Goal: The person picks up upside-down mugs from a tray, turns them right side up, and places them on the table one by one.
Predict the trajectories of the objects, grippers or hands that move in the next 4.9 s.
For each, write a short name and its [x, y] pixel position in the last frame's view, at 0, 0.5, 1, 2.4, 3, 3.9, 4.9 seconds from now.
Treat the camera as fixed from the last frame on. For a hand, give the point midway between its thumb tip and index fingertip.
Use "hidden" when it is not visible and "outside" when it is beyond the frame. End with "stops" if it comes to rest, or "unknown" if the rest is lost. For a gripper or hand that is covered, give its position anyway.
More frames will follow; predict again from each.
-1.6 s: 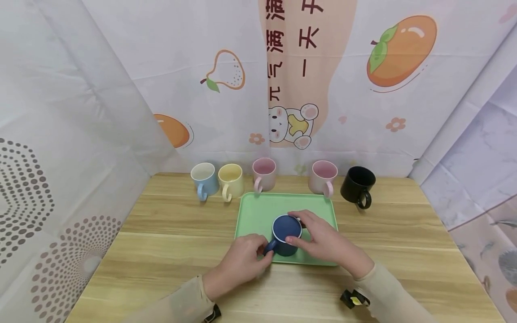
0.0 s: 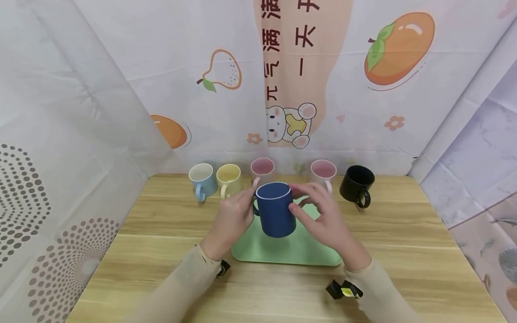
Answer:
dark blue mug: [275, 209] [271, 188] [267, 177] [273, 181] [279, 179] [291, 168] [293, 175]
left hand: [253, 191] [254, 199] [269, 193] [277, 201] [281, 203] [256, 204] [247, 226]
right hand: [289, 199] [296, 180] [282, 194] [273, 205] [278, 203] [291, 187] [294, 186]

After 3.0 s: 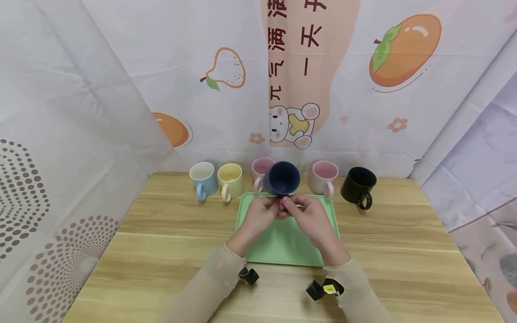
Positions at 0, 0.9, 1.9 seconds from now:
dark blue mug: [282, 179] [293, 168] [295, 175]
left hand: [283, 204] [258, 205] [249, 226]
right hand: [281, 204] [294, 188] [296, 187]

